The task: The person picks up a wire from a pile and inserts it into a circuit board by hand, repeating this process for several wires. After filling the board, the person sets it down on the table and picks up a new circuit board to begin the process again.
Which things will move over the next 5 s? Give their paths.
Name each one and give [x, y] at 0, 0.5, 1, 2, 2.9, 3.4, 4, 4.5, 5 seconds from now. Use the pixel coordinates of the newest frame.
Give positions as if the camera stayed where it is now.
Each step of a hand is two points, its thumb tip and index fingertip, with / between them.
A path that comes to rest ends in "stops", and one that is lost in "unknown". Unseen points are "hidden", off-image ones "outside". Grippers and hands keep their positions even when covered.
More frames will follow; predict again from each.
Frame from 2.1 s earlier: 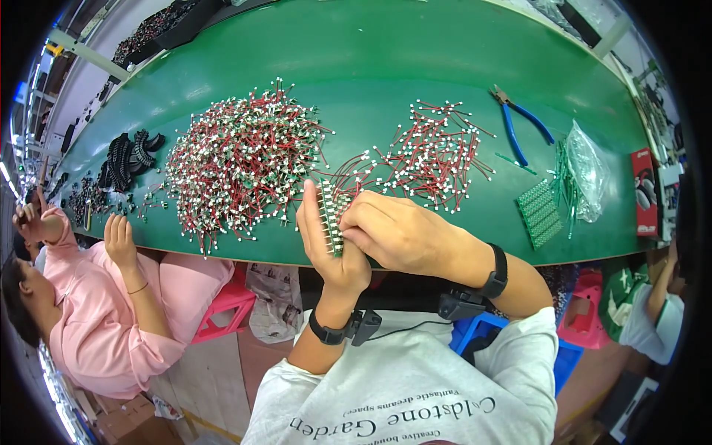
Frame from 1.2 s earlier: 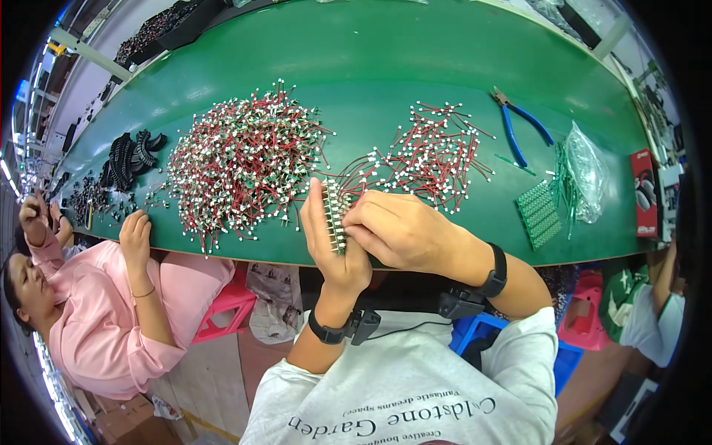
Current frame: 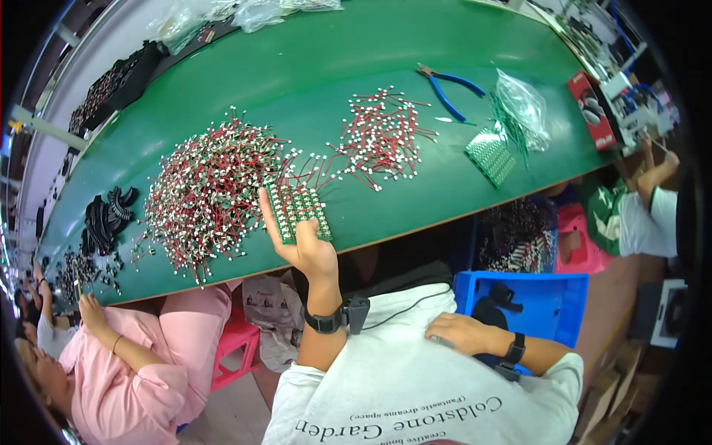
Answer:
green circuit board with white sockets: [298, 212] [296, 213] [292, 220] [288, 210] [306, 199] [310, 196] [309, 196] [316, 196] [287, 210]
red wire with white connectors: hidden hidden hidden [330, 134] [321, 203] [326, 206] [322, 201] [326, 202] hidden
left hand: [310, 222]/[266, 186] [307, 220]/[262, 182] [303, 228]/[257, 188] [299, 219]/[255, 187] [329, 196]/[279, 179] [337, 192]/[282, 173] [330, 196]/[286, 172] [328, 209]/[298, 165] [298, 213]/[247, 189]
right hand: [441, 347]/[428, 335] [423, 341]/[417, 331] [450, 350]/[443, 345] [331, 137]/[327, 131] [334, 212]/[328, 202] [338, 207]/[332, 201] [335, 208]/[328, 199] [336, 204]/[333, 195] [358, 178]/[344, 175]

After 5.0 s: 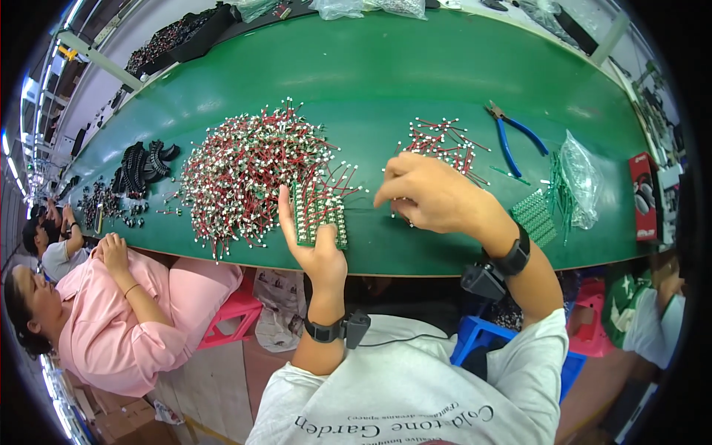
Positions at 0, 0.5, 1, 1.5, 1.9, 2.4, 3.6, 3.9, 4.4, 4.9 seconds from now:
green circuit board with white sockets: [319, 218] [331, 214] [343, 210] [345, 209] [347, 209] [351, 209] [344, 218] [348, 218] [364, 232] [359, 221]
red wire with white connectors: hidden [378, 193] [353, 231] [356, 234] [356, 235] [361, 230] hidden hidden hidden hidden
red wire with white connectors: hidden hidden hidden hidden hidden hidden [386, 203] [374, 232] [366, 203] [373, 201]
left hand: [329, 224]/[286, 185] [340, 221]/[301, 183] [363, 217]/[320, 179] [364, 217]/[320, 174] [370, 218]/[323, 175] [361, 227]/[334, 175] [334, 222]/[339, 191] [347, 225]/[335, 185] [361, 215]/[362, 186] [356, 222]/[354, 186]
right hand: [398, 208]/[385, 202] [386, 202]/[379, 196] [361, 238]/[359, 227] [366, 237]/[366, 232] [365, 238]/[366, 232] [367, 228]/[371, 224] [395, 211]/[391, 204] [385, 233]/[381, 225] [375, 206]/[373, 199] [380, 206]/[382, 200]

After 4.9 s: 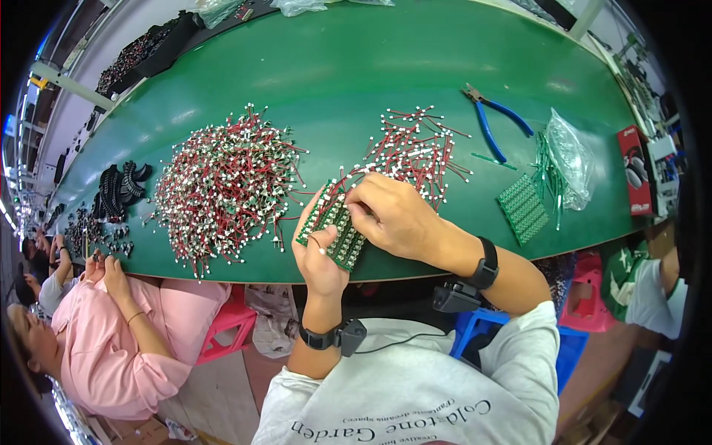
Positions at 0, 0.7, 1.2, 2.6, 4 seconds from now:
green circuit board with white sockets: [334, 226] [339, 228] [336, 229] [309, 223] [326, 214]
red wire with white connectors: hidden hidden hidden [373, 153] [345, 206]
left hand: [330, 229]/[326, 188] [355, 232]/[329, 193] [352, 236]/[325, 195] [322, 227]/[304, 191] [346, 219]/[343, 202]
right hand: [354, 208]/[356, 203] [360, 223]/[362, 216] [357, 217]/[359, 212] [372, 157]/[368, 151] [345, 213]/[351, 204]

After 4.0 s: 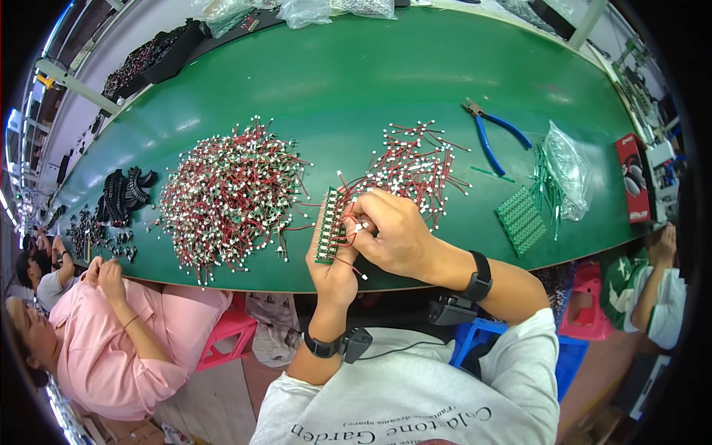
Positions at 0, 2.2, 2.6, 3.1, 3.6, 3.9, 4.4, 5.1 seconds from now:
green circuit board with white sockets: [329, 226] [313, 230] [313, 230] [322, 228] [327, 226] [330, 225] [332, 224] [321, 226]
red wire with white connectors: hidden [376, 174] [373, 176] [344, 218] [343, 221] [345, 221] [348, 217] hidden
left hand: [349, 231]/[346, 214] [328, 237]/[309, 203] [329, 238]/[309, 203] [339, 240]/[323, 212] [348, 230]/[337, 211] [351, 235]/[327, 202] [355, 233]/[349, 213] [335, 234]/[320, 205]
right hand: [348, 224]/[353, 217] [378, 177]/[375, 168] [377, 179]/[374, 174] [351, 221]/[354, 213] [348, 227]/[349, 215] [352, 232]/[354, 221] [355, 218]/[357, 213] [364, 200]/[356, 196]

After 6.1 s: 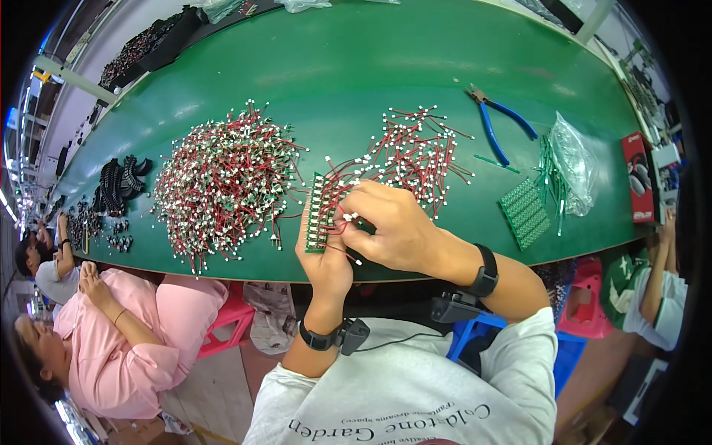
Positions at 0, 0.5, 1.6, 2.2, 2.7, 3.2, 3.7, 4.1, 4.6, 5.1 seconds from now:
green circuit board with white sockets: [319, 214] [325, 216] [326, 214] [330, 214] [333, 214] [286, 219] [289, 212] [287, 214] [288, 214] [294, 211]
red wire with white connectors: hidden hidden hidden hidden hidden hidden [361, 208] [361, 191] [354, 194] [342, 204]
left hand: [337, 218]/[322, 194] [350, 222]/[320, 190] [349, 222]/[319, 188] [351, 228]/[323, 186] [348, 227]/[340, 200] [305, 226]/[285, 194] [303, 223]/[286, 191] [301, 222]/[285, 187] [303, 223]/[289, 189] [308, 220]/[294, 188]
right hand: [345, 226]/[346, 217] [343, 226]/[350, 217] [339, 228]/[350, 221] [346, 232]/[356, 222] [354, 220]/[360, 213] [363, 218]/[368, 204] [365, 213]/[368, 206] [363, 194]/[366, 187] [354, 196]/[351, 193] [343, 206]/[342, 203]

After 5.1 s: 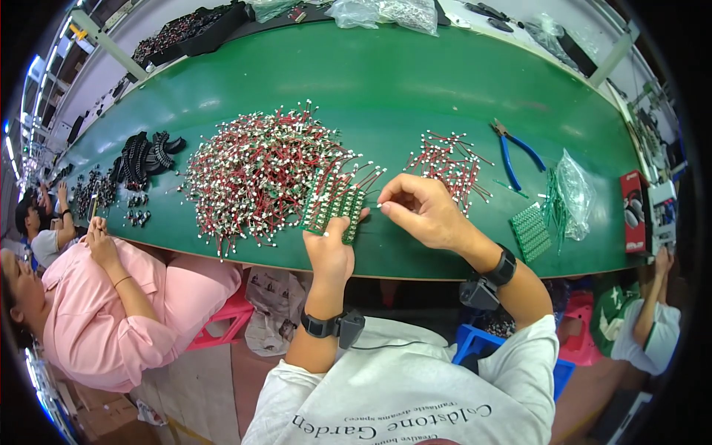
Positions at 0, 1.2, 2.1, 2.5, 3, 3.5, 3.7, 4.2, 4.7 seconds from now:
red wire with white connectors: [384, 205] [357, 227] hidden hidden hidden hidden hidden hidden hidden
red wire with white connectors: hidden hidden hidden hidden hidden hidden hidden [434, 129] [359, 217]
left hand: [345, 218]/[337, 187] [364, 226]/[341, 185] [344, 218]/[337, 194] [348, 218]/[340, 189] [349, 218]/[345, 194] [352, 217]/[347, 192] [350, 218]/[342, 191] [349, 222]/[338, 190] [363, 216]/[348, 192]
right hand: [385, 206]/[383, 204] [357, 229]/[367, 218] [457, 301]/[433, 260] [507, 375]/[486, 335] [569, 408]/[558, 392] [550, 243]/[512, 216] [487, 105]/[477, 97] [439, 128]/[441, 125] [364, 219]/[362, 210]

